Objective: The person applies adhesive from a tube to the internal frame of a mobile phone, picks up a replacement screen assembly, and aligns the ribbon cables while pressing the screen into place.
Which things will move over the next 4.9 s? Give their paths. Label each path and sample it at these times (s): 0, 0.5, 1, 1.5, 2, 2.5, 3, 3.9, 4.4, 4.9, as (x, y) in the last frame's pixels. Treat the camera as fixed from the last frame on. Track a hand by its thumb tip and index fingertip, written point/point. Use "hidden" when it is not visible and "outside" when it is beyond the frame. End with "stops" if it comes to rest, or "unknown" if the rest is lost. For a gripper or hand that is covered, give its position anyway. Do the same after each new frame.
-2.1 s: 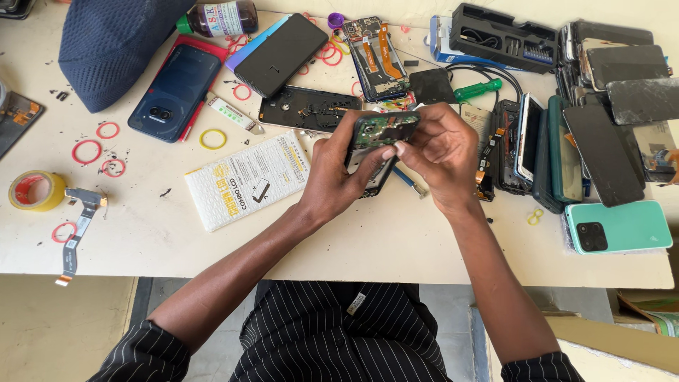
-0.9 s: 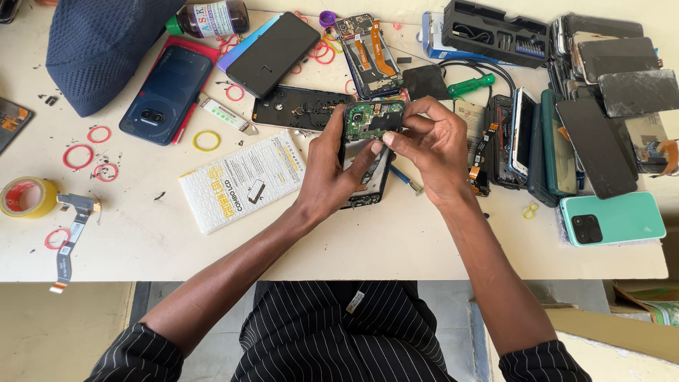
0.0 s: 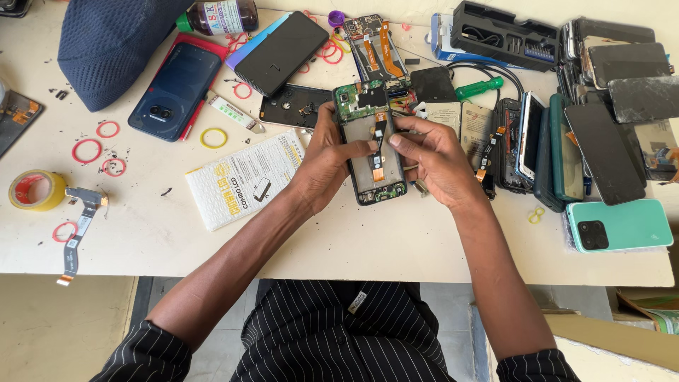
opened phone frame with green circuit board: (370, 142) (375, 130) (371, 135) (376, 139) (377, 141) (380, 143) (383, 147) (385, 149) (378, 151) (357, 154)
left hand: (376, 147)/(357, 106) (383, 164)/(355, 91) (380, 141)/(361, 104) (385, 146)/(368, 106) (384, 149)/(372, 109) (387, 153)/(374, 110) (390, 155)/(376, 118) (390, 157)/(379, 122) (387, 147)/(375, 119) (364, 144)/(355, 119)
right hand: (395, 139)/(384, 129) (400, 133)/(392, 117) (396, 136)/(389, 123) (387, 136)/(393, 128) (393, 133)/(397, 134) (398, 130)/(407, 142) (400, 133)/(406, 147) (405, 132)/(400, 138) (394, 135)/(396, 145) (455, 98)/(432, 117)

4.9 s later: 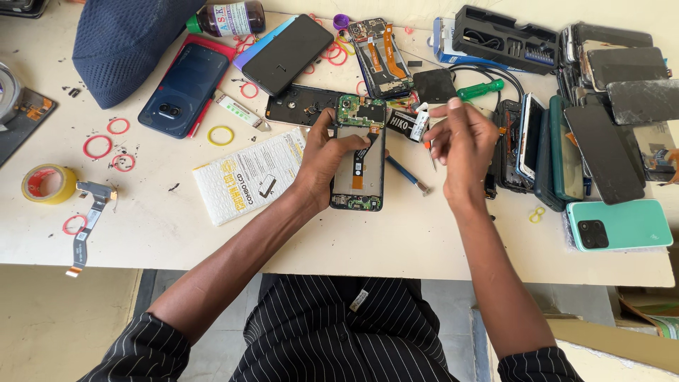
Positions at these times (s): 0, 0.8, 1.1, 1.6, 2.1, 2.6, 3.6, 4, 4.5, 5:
opened phone frame with green circuit board: (359, 153) (349, 142) (370, 163) (372, 167) (355, 147) (362, 157) (363, 158) stops
black and white adhesive tube: (407, 124) (437, 127) (417, 139) (412, 149) (424, 115) (382, 155) (378, 160) (379, 158) (383, 155) (385, 152)
left hand: (366, 142)/(357, 118) (356, 121)/(372, 114) (379, 144)/(408, 140) (387, 155)/(400, 147) (345, 90)/(390, 108) (349, 115)/(383, 128) (350, 116)/(385, 129) (352, 117)/(387, 130) (352, 118)/(385, 131) (353, 119)/(385, 138)
right hand: (455, 98)/(433, 116) (447, 99)/(451, 83) (422, 115)/(425, 101) (419, 134)/(408, 124) (440, 115)/(442, 85) (394, 150)/(387, 138) (391, 150)/(384, 142) (393, 148)/(386, 141) (394, 146)/(387, 138) (398, 142)/(390, 135)

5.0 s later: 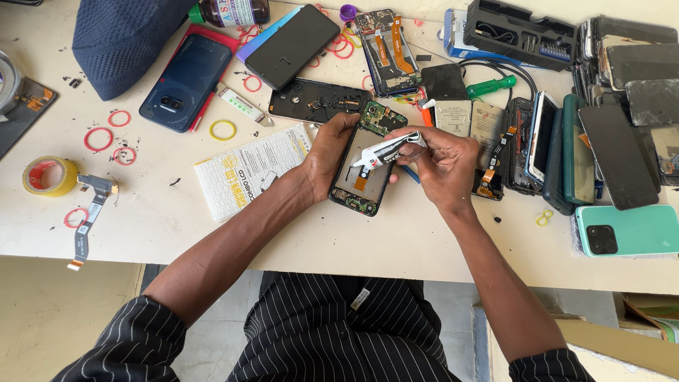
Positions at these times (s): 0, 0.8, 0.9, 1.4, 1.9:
black and white adhesive tube: (388, 150) (391, 142) (393, 141) (392, 138) (396, 133)
left hand: (355, 115)/(389, 135) (360, 115)/(404, 132) stops
right hand: (402, 140)/(394, 132) (406, 134)/(396, 125) (408, 134)/(397, 126) (406, 131)/(398, 120) (412, 126)/(404, 115)

